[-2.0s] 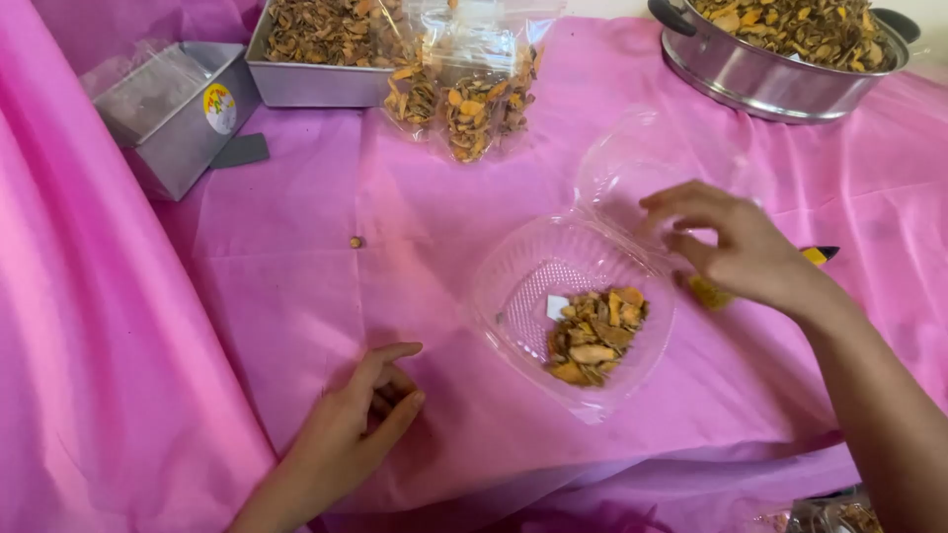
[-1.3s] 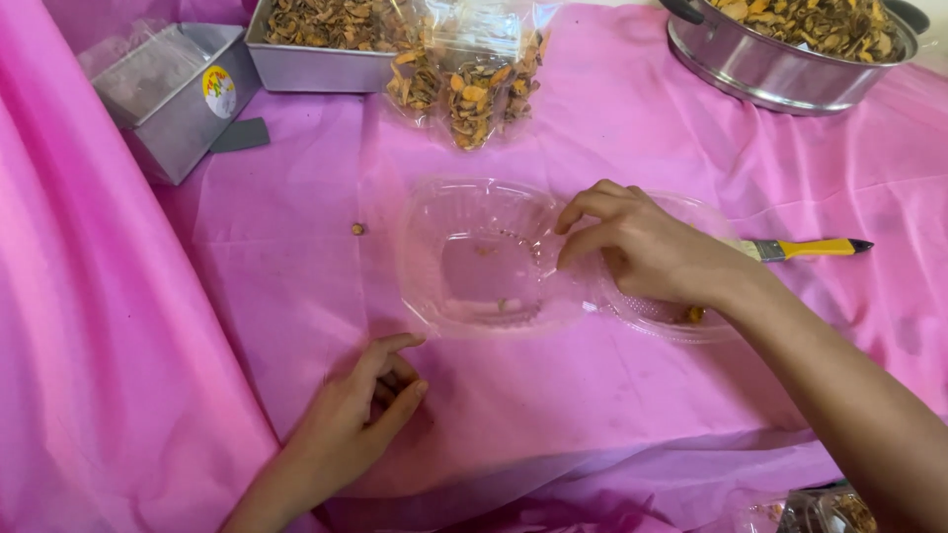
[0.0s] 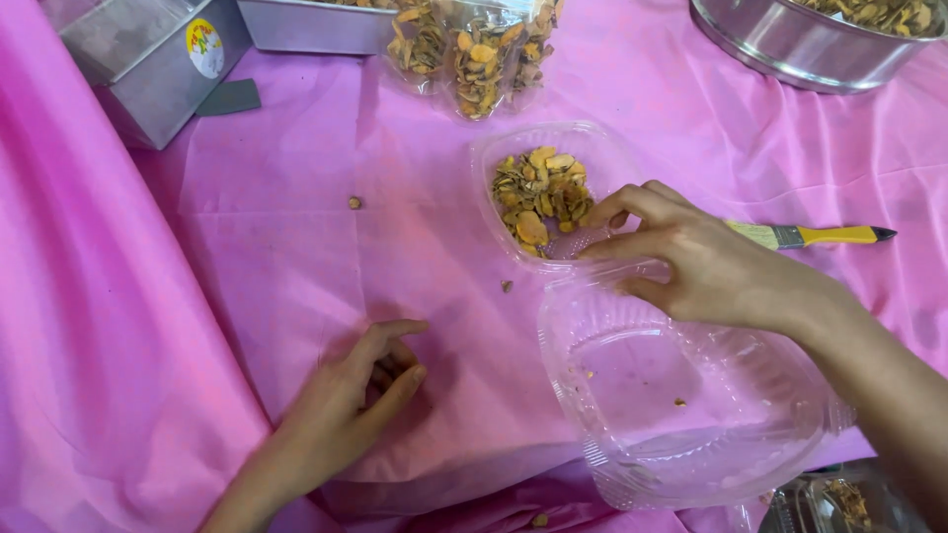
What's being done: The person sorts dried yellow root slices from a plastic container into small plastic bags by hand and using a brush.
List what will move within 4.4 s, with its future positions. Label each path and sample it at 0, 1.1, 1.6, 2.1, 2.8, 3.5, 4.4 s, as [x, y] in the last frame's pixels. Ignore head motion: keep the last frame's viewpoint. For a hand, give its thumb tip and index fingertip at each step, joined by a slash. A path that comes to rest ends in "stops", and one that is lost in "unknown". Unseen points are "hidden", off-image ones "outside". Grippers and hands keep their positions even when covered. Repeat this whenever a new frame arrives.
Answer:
clear plastic clamshell container: [622, 303] [624, 262] stops
yellow-handled paintbrush: [800, 235] [800, 235] [848, 259] outside outside [742, 249] [761, 213]
large round orange root slice: [532, 228] [537, 302] [537, 302] [543, 300] [540, 254] [543, 245] [547, 255]
left hand: [419, 377]/[427, 333] [416, 381]/[403, 323] [406, 360]/[384, 280] [534, 318]/[539, 290] [542, 243]/[544, 222] [523, 219]/[533, 209] [528, 227]/[538, 218]
right hand: [612, 294]/[562, 266] [860, 174]/[842, 172] [892, 297]/[878, 271] outside/[943, 290] [744, 155]/[685, 175] [648, 204]/[596, 220] [727, 191]/[603, 236]

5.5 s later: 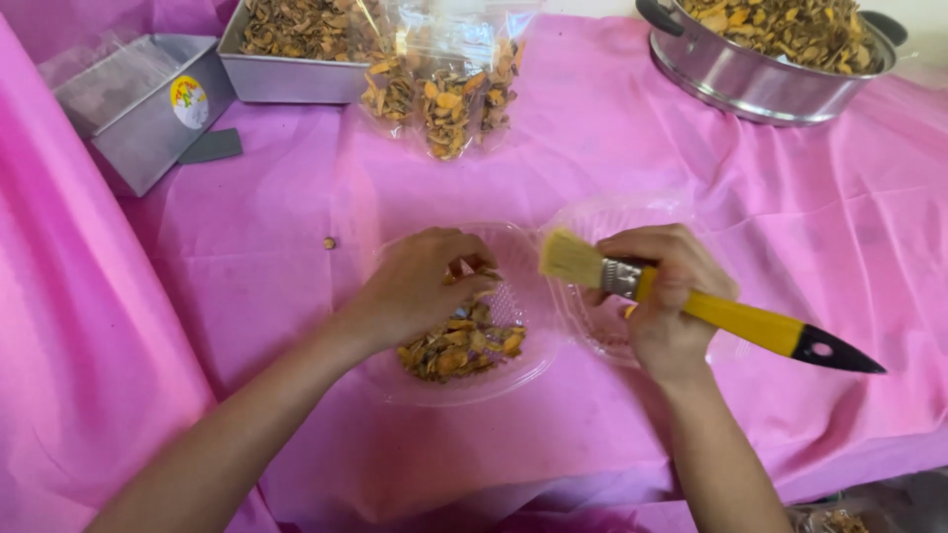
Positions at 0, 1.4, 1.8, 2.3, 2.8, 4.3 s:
yellow-handled paintbrush: [699, 305] [646, 312] [711, 320] [729, 325] [724, 322] [653, 320]
small yellow-brown root slice: [486, 274] [494, 266] [530, 280] [552, 330] hidden hidden
left hand: [493, 280]/[494, 261] [488, 269]/[498, 254] [526, 267]/[543, 263] [533, 315]/[543, 298] [555, 338]/[547, 330] [497, 292]/[509, 272]
right hand: [683, 274]/[600, 252] [635, 292]/[573, 254] [739, 292]/[675, 235] [773, 304]/[718, 241] [760, 295]/[698, 236] [614, 269]/[565, 271]

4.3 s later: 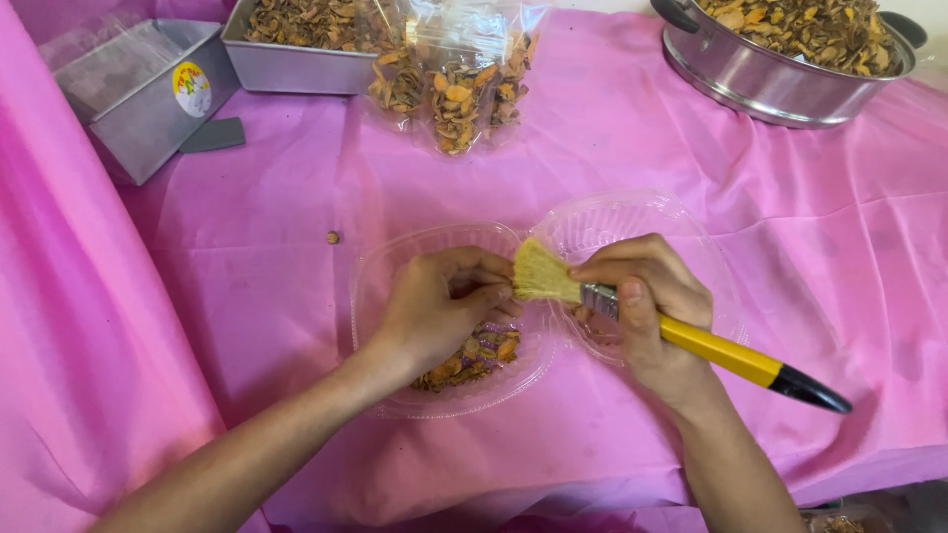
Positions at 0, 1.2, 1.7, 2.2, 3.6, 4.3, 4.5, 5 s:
yellow-handled paintbrush: [670, 329] [734, 285] [702, 293] [661, 345] [668, 375] [704, 301] [695, 308] [754, 285]
small brownish root slice: [514, 293] [575, 314] stops
pinch of orange root slices: hidden hidden [440, 296] [494, 278] [505, 271] [536, 314] [529, 302] [601, 235]
left hand: [505, 293]/[518, 273] [489, 333]/[529, 313] [445, 295]/[449, 282] [485, 282]/[494, 269] [479, 255]/[493, 257] [514, 291]/[525, 294] [500, 276]/[511, 286] [564, 213]/[582, 215]
right hand: [630, 275]/[577, 274] [745, 226]/[665, 268] [673, 247]/[605, 283] [620, 296]/[568, 293] [645, 394]/[565, 307] [714, 250]/[607, 281] [693, 260]/[588, 311] [820, 241]/[684, 260]

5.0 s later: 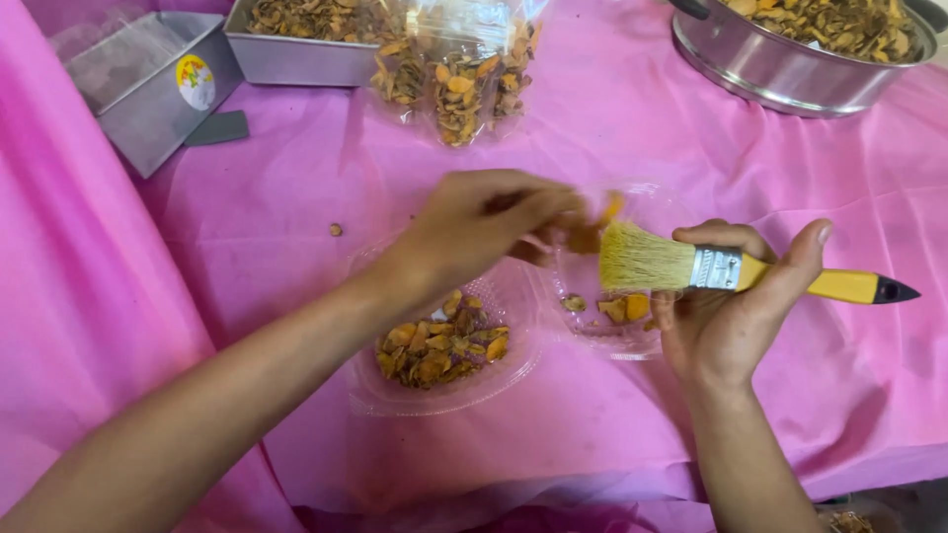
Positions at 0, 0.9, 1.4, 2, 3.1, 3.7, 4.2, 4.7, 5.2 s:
yellow-handled paintbrush: [755, 274] [684, 352] [696, 362] [706, 297] [711, 308] [672, 313] [664, 359] [691, 363] [712, 340]
pinch of orange root slices: [598, 222] [627, 268] stops
brownish oval root slice: hidden [509, 271] [518, 279] [526, 299] [573, 272] stops
flat orange root slice: hidden hidden hidden hidden hidden [458, 285] [528, 273] stops
left hand: [564, 202]/[583, 204] [493, 287]/[499, 286] [504, 290]/[516, 290] [508, 294]/[519, 287] [406, 295]/[417, 288] [443, 286]/[445, 282] [509, 299]/[508, 280] [517, 294]/[518, 276] [513, 285]/[520, 268]
right hand: [823, 229]/[685, 249] [667, 304]/[576, 301] [678, 324]/[576, 324] [729, 258]/[602, 292] [716, 264]/[608, 300] [620, 280]/[569, 300] [594, 305]/[562, 316] [618, 309]/[573, 333] [661, 296]/[611, 305]

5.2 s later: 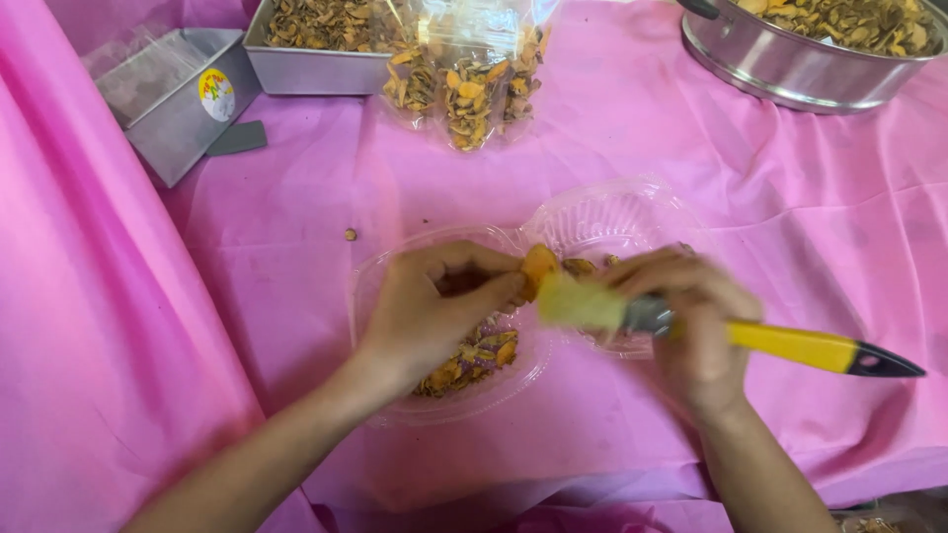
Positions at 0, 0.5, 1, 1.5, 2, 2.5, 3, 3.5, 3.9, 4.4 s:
yellow-handled paintbrush: [720, 330] [726, 306] [749, 332] [722, 346] [720, 350] [725, 369] [683, 343] [690, 349] [703, 313] [739, 375]
flat orange root slice: [538, 269] [541, 283] [576, 285] [576, 285] [576, 285] [576, 285] [576, 285] [576, 285] [576, 285] hidden
small bunch of yellow root slices: hidden hidden hidden hidden hidden [447, 312] [508, 275] [509, 290] [525, 271] [611, 286]
left hand: [521, 278]/[527, 261] [529, 293]/[534, 283] [560, 228]/[568, 221] [441, 368]/[469, 323] [446, 388]/[467, 334] [461, 320]/[474, 306] [508, 302]/[512, 291] [511, 302]/[515, 293] [521, 296]/[523, 290] [582, 224]/[603, 237]
right hand: [668, 287]/[618, 297] [692, 266]/[655, 276] [715, 286]/[670, 268] [673, 296]/[634, 283] [666, 290]/[625, 285] [659, 306]/[611, 296] [652, 311]/[603, 285] [657, 298]/[599, 287] [654, 270]/[593, 318] [771, 343]/[693, 285]

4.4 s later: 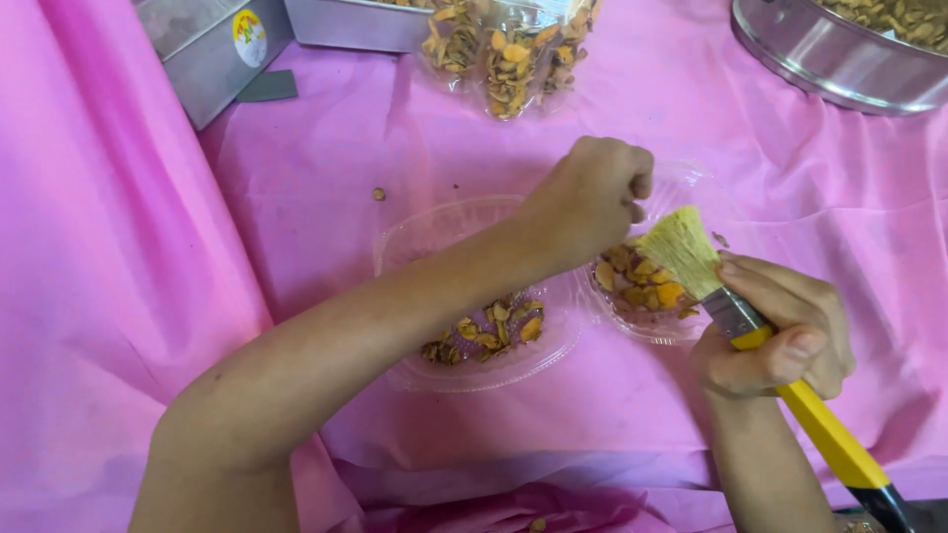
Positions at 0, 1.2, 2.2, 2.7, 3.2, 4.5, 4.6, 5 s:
yellow-handled paintbrush: [773, 367] [748, 358] [718, 339] [726, 362] [759, 351] [787, 359] [784, 361] [764, 357]
thin tan root slices: hidden [462, 259] [515, 267] [535, 283] [545, 280] hidden hidden hidden
left hand: [616, 208]/[637, 221] [449, 273]/[475, 259] [510, 269]/[517, 262] [520, 291]/[548, 235] [541, 287]/[556, 280] [485, 327]/[487, 311] [480, 309]/[490, 309] [517, 281]/[521, 262]
right hand: [814, 336]/[731, 275] [739, 310]/[668, 276] [662, 310]/[627, 279] [658, 325]/[604, 309] [742, 324]/[645, 291] [809, 335]/[719, 269] [813, 342]/[721, 277] [748, 319]/[662, 292]

